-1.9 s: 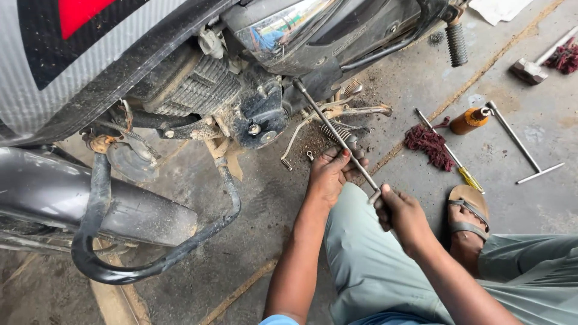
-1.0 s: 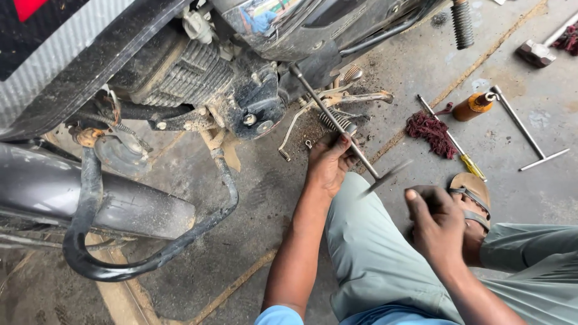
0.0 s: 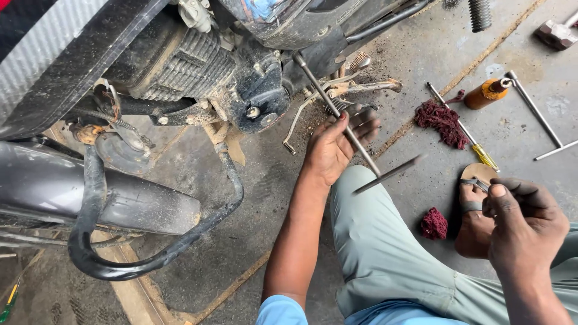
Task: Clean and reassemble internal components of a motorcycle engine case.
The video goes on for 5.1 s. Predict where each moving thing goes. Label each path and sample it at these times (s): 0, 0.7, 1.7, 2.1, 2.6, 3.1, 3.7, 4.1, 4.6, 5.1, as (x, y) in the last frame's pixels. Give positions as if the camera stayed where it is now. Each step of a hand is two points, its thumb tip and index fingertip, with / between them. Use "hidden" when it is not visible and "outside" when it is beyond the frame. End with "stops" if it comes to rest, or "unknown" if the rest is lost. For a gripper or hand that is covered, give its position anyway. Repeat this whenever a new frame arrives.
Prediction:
slim steel T-handle socket wrench: (340, 118) (342, 109) (355, 134) (356, 135) (357, 138) (356, 139) (362, 135) (361, 139) (356, 136) (355, 136)
left hand: (345, 115)/(360, 108) (351, 109)/(352, 104) (347, 129)/(353, 123) (356, 135)/(362, 131) (361, 135)/(360, 133) (359, 131)/(364, 128) (358, 129)/(360, 125) (370, 140)/(371, 139) (360, 131)/(362, 129) (365, 145)/(367, 144)
right hand: (496, 189)/(496, 191) (460, 206)/(470, 198) (375, 157)/(374, 149) (375, 153)/(373, 149) (397, 181)/(425, 159) (423, 175)/(426, 169) (427, 172)/(428, 168) (388, 186)/(391, 169) (382, 173)/(381, 165) (406, 174)/(401, 181)

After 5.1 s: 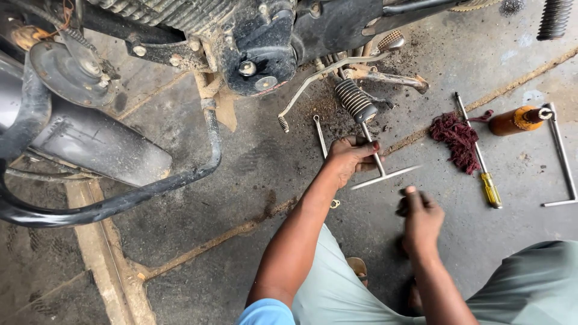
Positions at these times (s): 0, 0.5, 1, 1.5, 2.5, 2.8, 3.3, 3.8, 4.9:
slim steel T-handle socket wrench: (367, 133) (368, 137) (365, 140) (379, 130) (381, 129) (381, 130) (378, 133) (400, 171) (363, 113)
left hand: (374, 146)/(377, 145) (377, 136)/(385, 138) (368, 129)/(385, 127) (377, 136)/(390, 129) (383, 129)/(388, 127) (382, 130)/(388, 126) (377, 131)/(381, 128) (395, 164)/(391, 177) (366, 136)/(374, 133)
right hand: (410, 189)/(402, 194) (453, 185)/(444, 189) (392, 195)/(404, 180) (395, 184)/(388, 196) (418, 185)/(416, 191) (402, 164)/(402, 178) (366, 162)/(391, 131) (431, 206)/(429, 198) (439, 228)/(433, 220)

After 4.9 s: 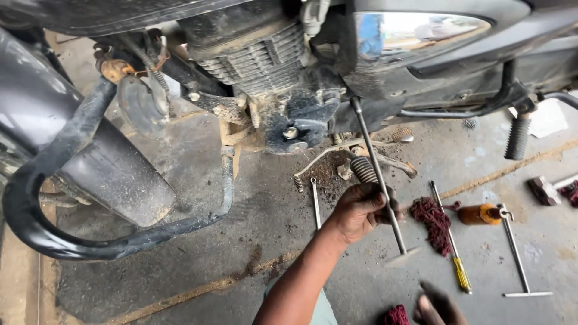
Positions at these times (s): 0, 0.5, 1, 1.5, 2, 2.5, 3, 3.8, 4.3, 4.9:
slim steel T-handle socket wrench: (379, 178) (390, 171) (389, 168) (380, 170) (385, 174) (385, 166) (385, 166) (429, 221) (379, 196) (378, 195)
left hand: (381, 199)/(388, 197) (395, 184)/(398, 184) (396, 183)/(399, 176) (384, 173)/(391, 156) (379, 173)/(370, 145) outside/(491, 222) outside/(495, 253) (342, 183)/(346, 149) (448, 265)/(447, 207) (443, 259)/(449, 212)

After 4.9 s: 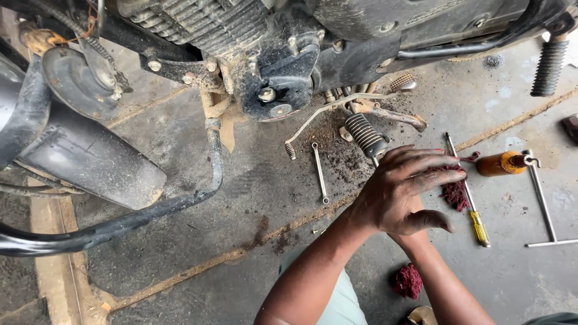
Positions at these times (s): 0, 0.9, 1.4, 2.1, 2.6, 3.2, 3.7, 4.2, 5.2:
slim steel T-handle socket wrench: (377, 163) (354, 150) (346, 230) stops
bright red ball of cotton rag: (407, 282) (407, 282) (407, 282) (357, 167) (358, 183) (357, 179) (361, 171) (353, 147) (382, 154)
motorcycle side stand: (396, 116) (396, 116) (396, 116) (396, 116) (341, 148) (341, 142) (396, 95) (411, 104) (411, 104)
left hand: (448, 229)/(455, 176) (411, 184)/(424, 150) (418, 156)/(407, 129) (401, 165)/(395, 140) (422, 161)/(410, 134) (421, 161)/(411, 134) (416, 160)/(401, 137) (396, 154)/(403, 142) (29, 246)/outside
right hand: (375, 199)/(383, 181) (374, 188)/(384, 183) (402, 231)/(417, 229) (412, 154)/(416, 135) (373, 200)/(369, 188) (370, 168)/(347, 163) (433, 95)/(439, 98) (414, 172)/(415, 164) (444, 175)/(449, 150)

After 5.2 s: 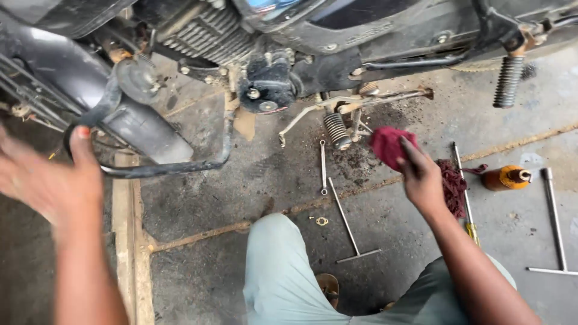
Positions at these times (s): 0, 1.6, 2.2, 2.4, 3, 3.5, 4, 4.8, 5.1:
bright red ball of cotton rag: (391, 146) (291, 96) (361, 175) (379, 162) (366, 180) (370, 167) (327, 197) (451, 210) (414, 145)
thick steel T-handle socket wrench: (556, 220) (556, 220) (556, 220) (556, 220) (556, 220) (556, 220) (549, 213) (522, 187) (464, 229)
left hand: (98, 142)/(5, 126) (114, 141)/(70, 130) (103, 133)/(72, 134) (130, 171)/(111, 160) (368, 215)/(369, 180) (406, 189)/(405, 182) (364, 194)/(355, 193) (473, 191)/(473, 194) (464, 127)/(455, 135)
right hand: (403, 156)/(407, 134) (280, 108)/(283, 106) (365, 185)/(367, 182) (399, 165)/(396, 156) (401, 178)/(390, 170) (458, 187)/(408, 164) (558, 231)/(562, 224) (535, 254)/(521, 247) outside/(486, 286)

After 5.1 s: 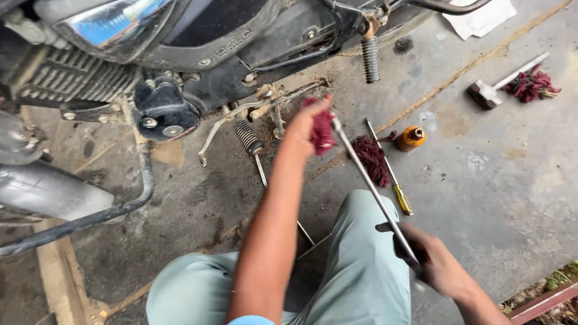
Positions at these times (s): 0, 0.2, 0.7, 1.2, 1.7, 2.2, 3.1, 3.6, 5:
bright red ball of cotton rag: (321, 128) (313, 126) (317, 165) (332, 126) (376, 143) (337, 145) (364, 137) (342, 161) (470, 77)
thick steel T-handle socket wrench: (373, 190) (378, 196) (373, 148) (349, 112) (340, 120) (364, 126) (336, 96) (385, 137) (443, 71)
left hand: (330, 102)/(330, 110) (335, 108)/(333, 103) (315, 132)/(316, 126) (338, 103)/(332, 96) (400, 139)/(385, 138) (345, 118)/(337, 112) (394, 132)/(386, 126) (315, 121)/(330, 128) (549, 110)/(541, 93)
right hand: (411, 259)/(386, 232) (410, 246)/(398, 230) (403, 185)/(395, 183) (359, 137)/(362, 132) (348, 158)/(349, 148) (381, 159)/(381, 161) (351, 144)/(360, 142) (413, 176)/(412, 176) (457, 93)/(455, 97)

